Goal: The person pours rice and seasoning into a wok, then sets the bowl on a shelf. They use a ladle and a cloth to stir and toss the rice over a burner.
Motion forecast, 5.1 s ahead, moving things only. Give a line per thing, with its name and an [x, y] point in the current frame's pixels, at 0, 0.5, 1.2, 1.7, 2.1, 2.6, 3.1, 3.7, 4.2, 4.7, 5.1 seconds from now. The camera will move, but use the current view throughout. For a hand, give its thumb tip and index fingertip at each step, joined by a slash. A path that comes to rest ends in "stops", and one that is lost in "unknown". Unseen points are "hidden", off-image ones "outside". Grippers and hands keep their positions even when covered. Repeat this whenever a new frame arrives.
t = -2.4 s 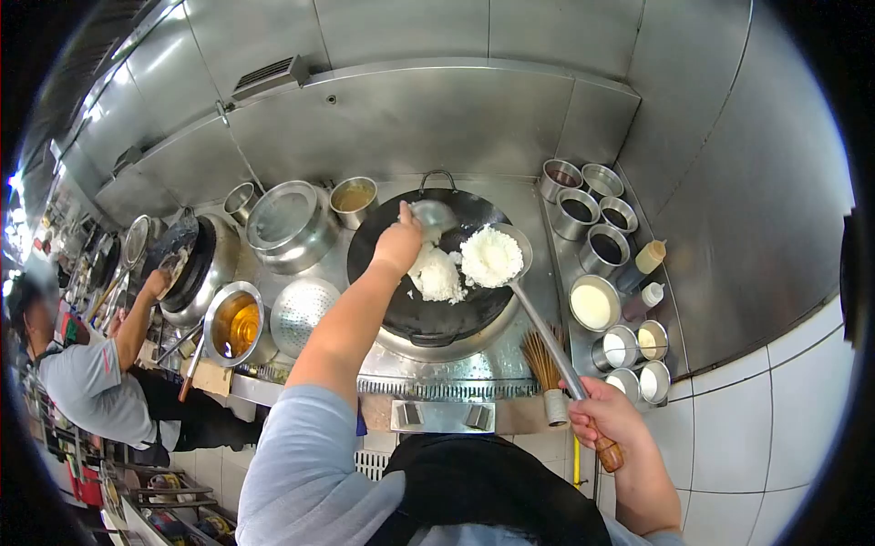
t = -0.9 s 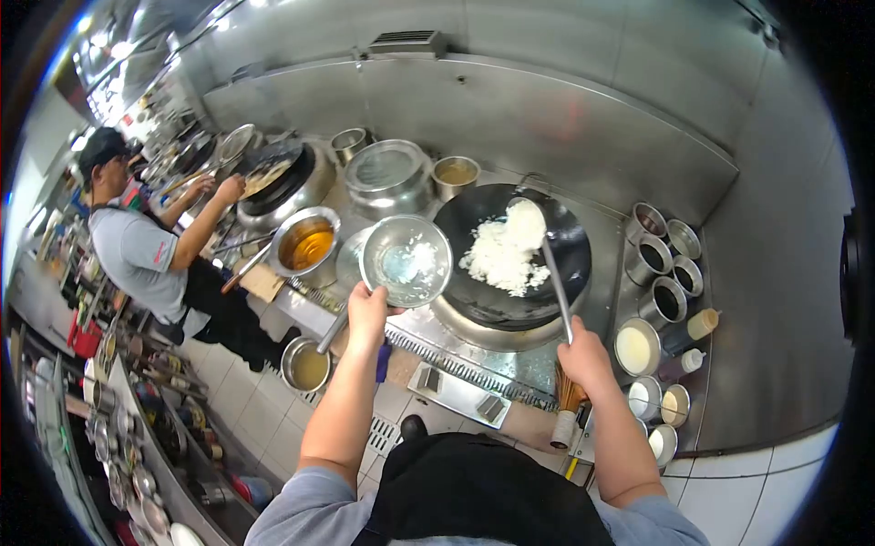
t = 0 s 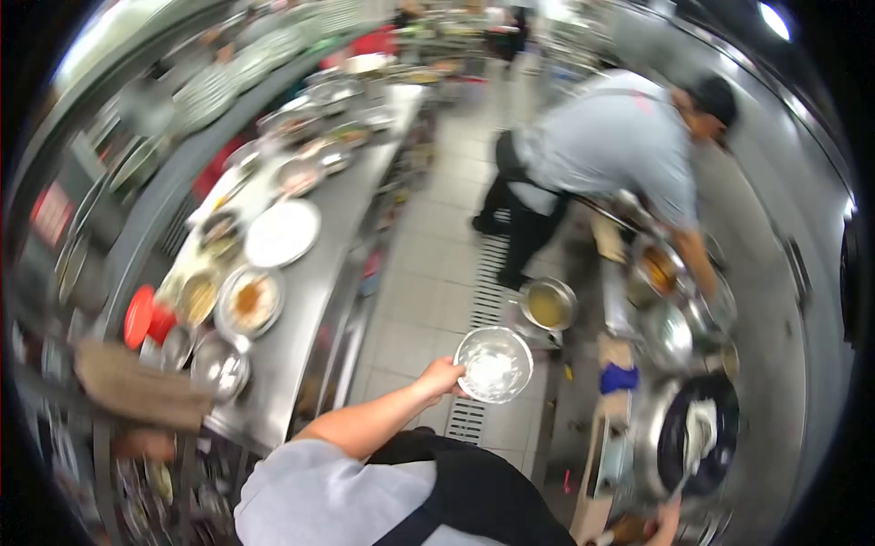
steel bowl (plain rice): [492, 364] [240, 266] [161, 337] [168, 340] stops
steel bowl (rice with seasoning): [250, 300] [250, 300] [250, 300] [250, 300] [249, 298] [321, 249] [700, 371] [726, 431] [740, 419] [774, 409] [749, 422]
long steel ladle with wooden grip: [686, 471] hidden hidden hidden hidden [693, 464] [704, 484] [680, 509] [682, 508] [687, 509] [712, 501]
left hand: [464, 371]/[470, 366] [245, 292]/[244, 284] [175, 345]/[182, 343] [253, 322]/[267, 326] [244, 312]/[250, 310] [292, 274]/[298, 270] [682, 352]/[679, 355] [713, 427]/[717, 422] [728, 413]/[732, 409] [758, 404]/[762, 399] [730, 410]/[740, 406]
right hand: [661, 494]/[674, 480] [644, 387]/[652, 367] [619, 373]/[623, 354] [633, 395]/[637, 378] [643, 430]/[649, 416] [666, 494]/[690, 484] [669, 523]/[685, 515] [650, 545]/[663, 538] outside/[664, 538] outside/[670, 537] [676, 540]/[695, 529]

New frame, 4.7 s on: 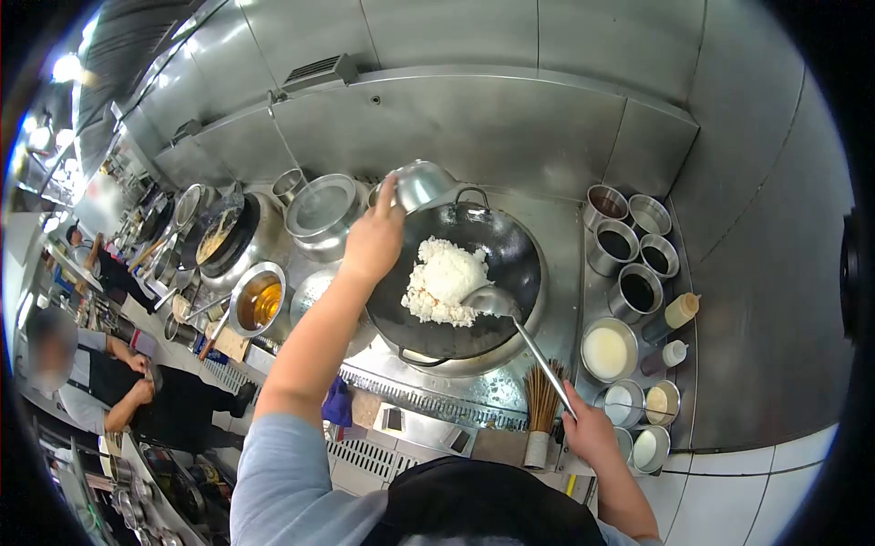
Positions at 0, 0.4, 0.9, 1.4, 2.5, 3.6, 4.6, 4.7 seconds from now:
steel bowl (rice with seasoning): [417, 187] [427, 239] [376, 287] [319, 329] hidden hidden outside outside
long steel ladle with wooden grip: [535, 349] [534, 317] [551, 279] [488, 313] hidden hidden hidden hidden
left hand: [396, 227]/[395, 214] [396, 276]/[396, 256] [343, 325]/[341, 317] [295, 368]/[292, 354] unknown
right hand: [564, 417]/[568, 382] [568, 392]/[569, 353] [605, 375]/[605, 325] [525, 344]/[520, 319] unknown

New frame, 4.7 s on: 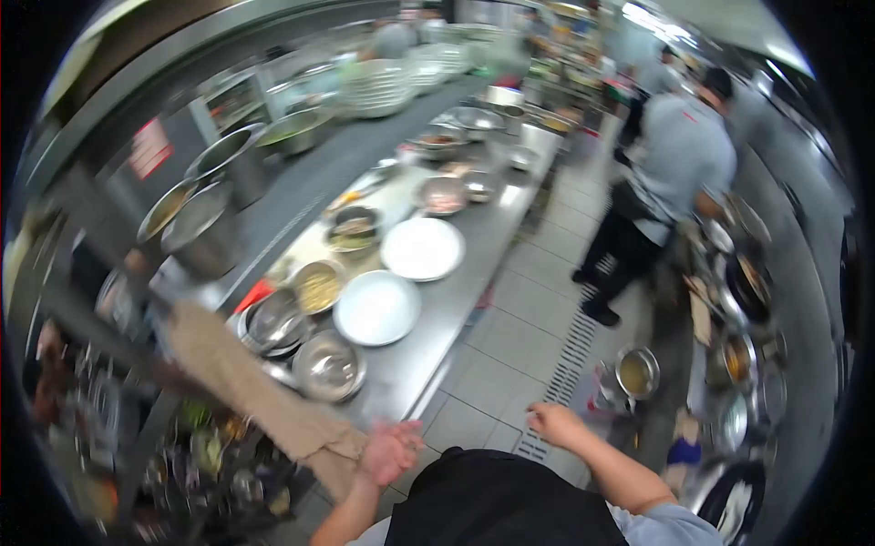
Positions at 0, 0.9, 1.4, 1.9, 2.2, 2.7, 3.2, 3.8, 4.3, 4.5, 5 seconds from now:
long steel ladle with wooden grip: hidden outside [720, 543] [725, 535] [720, 531] [744, 532] [732, 517] [733, 538] [716, 544] stops
black two-handled wok: [729, 502] [729, 502] [729, 502] [729, 502] [729, 502] [729, 517] [726, 519] [725, 520] [720, 520] [707, 518] [713, 520]
blue cloth: [684, 452] [690, 454] [674, 454] [703, 459] [698, 488] [701, 523] [698, 525] [696, 523] [693, 520] [660, 515] [679, 510]
left hand: [385, 419]/[398, 433] [684, 468]/[695, 455] [685, 457]/[684, 449] [722, 446]/[716, 463] [720, 476]/[710, 490] [721, 511]/[710, 526] [719, 513]/[709, 524] [718, 513]/[709, 523] [710, 518]/[708, 519] [683, 517]/[680, 518] [696, 510]/[692, 512]
right hand: [528, 425]/[528, 414] outside outside outside outside outside [707, 543]/[719, 538] outside outside outside outside

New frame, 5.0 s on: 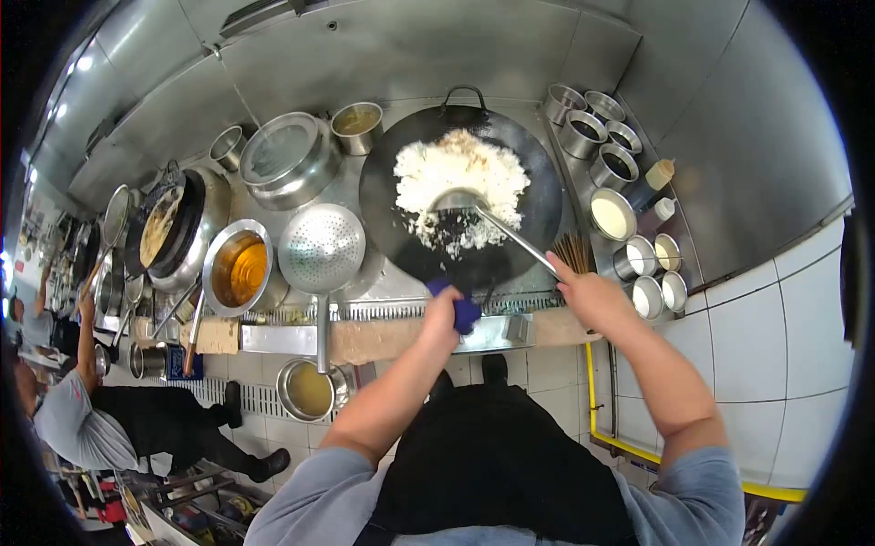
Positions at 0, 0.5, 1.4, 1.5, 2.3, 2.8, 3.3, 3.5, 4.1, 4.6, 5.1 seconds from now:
long steel ladle with wooden grip: [513, 235] [532, 248] [496, 172] [486, 202] [497, 176] [502, 190] [530, 209] [546, 242] [554, 214] [584, 174] [538, 206]
black two-handled wok: [461, 198] [458, 178] [456, 170] [457, 169] [457, 169] [457, 174] [457, 215] [462, 197] [442, 189] [437, 176] [432, 195]
blue cloth: [458, 307] [460, 257] [463, 252] [463, 252] [464, 251] [465, 259] [464, 333] [470, 299] [437, 272] [426, 262] [410, 288]
left hand: [458, 293]/[461, 293] [457, 236]/[463, 241] [462, 239]/[464, 241] [463, 238]/[464, 240] [461, 235]/[464, 238] [464, 245]/[464, 246] [464, 306]/[464, 300] [468, 273]/[469, 276] [437, 247]/[434, 252] [422, 240]/[449, 242] [410, 262]/[426, 264]
right hand: [568, 299]/[555, 263] [574, 325]/[573, 285] [535, 242]/[532, 206] [528, 246]/[525, 213] [524, 213]/[525, 189] [544, 253]/[540, 218] [577, 277]/[571, 237] [612, 302]/[599, 261] [604, 295]/[600, 248] [620, 264]/[625, 218] [580, 290]/[575, 242]

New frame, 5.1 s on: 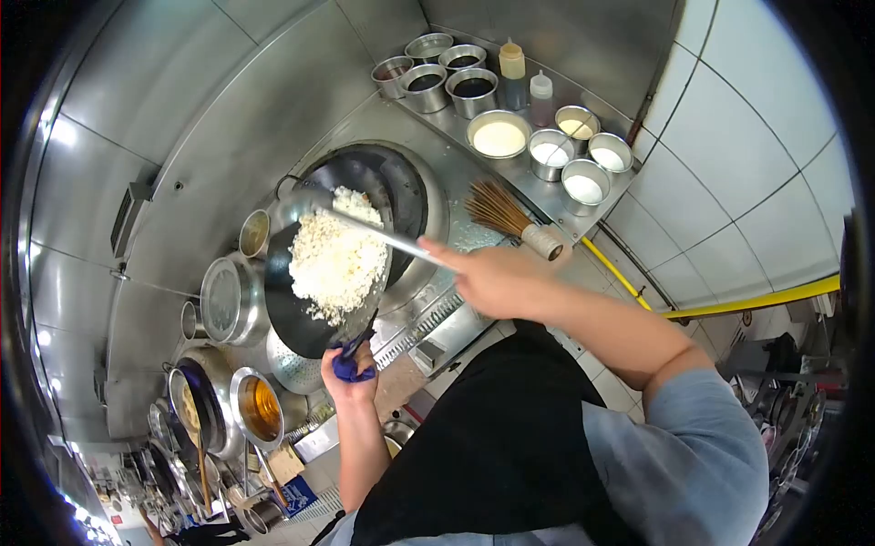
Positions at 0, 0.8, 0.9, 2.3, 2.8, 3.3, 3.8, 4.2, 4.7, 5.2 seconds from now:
long steel ladle with wooden grip: [383, 235] [382, 295] [382, 295] [382, 295] [382, 295] [382, 295] [357, 211] [361, 213] [348, 233] [335, 220]
black two-handled wok: [328, 268] [341, 250] [341, 249] [338, 250] [340, 251] [328, 230] stops
blue cloth: [351, 364] [362, 367] [361, 367] [358, 369] [360, 369] [356, 316] [382, 303] [385, 295] stops
left hand: [335, 347]/[350, 337] [347, 348]/[363, 336] [346, 349]/[362, 338] [343, 348]/[361, 336] [344, 349]/[358, 333] [344, 299]/[351, 300] [365, 288]/[374, 288] [376, 284]/[378, 286] stops
right hand: [467, 281]/[433, 242] [498, 314]/[500, 314] [496, 312]/[494, 311] [499, 314]/[492, 311] [495, 316]/[493, 317] [496, 291]/[505, 289] [446, 232]/[406, 209] [418, 245]/[396, 219] [384, 252]/[369, 229] [374, 245]/[364, 217]

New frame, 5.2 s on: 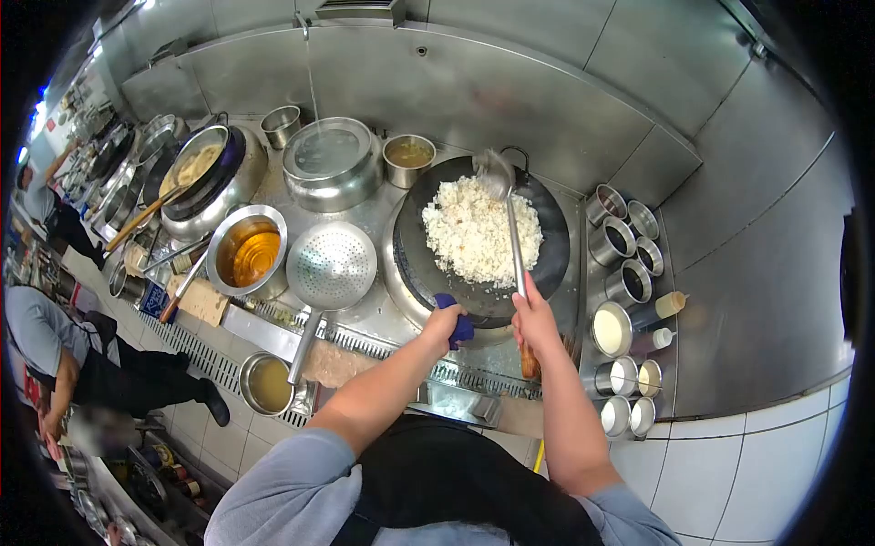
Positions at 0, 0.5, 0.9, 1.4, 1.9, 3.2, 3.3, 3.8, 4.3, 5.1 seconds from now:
long steel ladle with wooden grip: [515, 250] [508, 244] [542, 246] [520, 257] [530, 291] [513, 291] [533, 285] [560, 322] [533, 331] [539, 334]
black two-handled wok: [483, 239] [483, 238] [485, 239] [484, 240] [483, 241] [483, 242] [483, 242] [487, 244] [487, 270] [484, 273]
blue cloth: [457, 322] [457, 322] [453, 321] [452, 319] [454, 326] [460, 330] [455, 330] [458, 329] [456, 368] [446, 362]
left hand: [462, 308]/[458, 307] [461, 309]/[458, 311] [460, 306]/[457, 309] [459, 304]/[458, 308] [456, 303]/[461, 315] [460, 308]/[467, 320] [457, 308]/[464, 320] [462, 308]/[465, 315] [460, 358]/[460, 355] [452, 354]/[454, 351]
right hand: [517, 299]/[528, 273] [507, 290]/[513, 267] [539, 282]/[549, 260] [527, 291]/[534, 268] [539, 327]/[548, 306] [535, 353]/[537, 324] [552, 369]/[556, 337] [572, 383]/[579, 356] [557, 393]/[557, 363] [567, 408]/[569, 373]

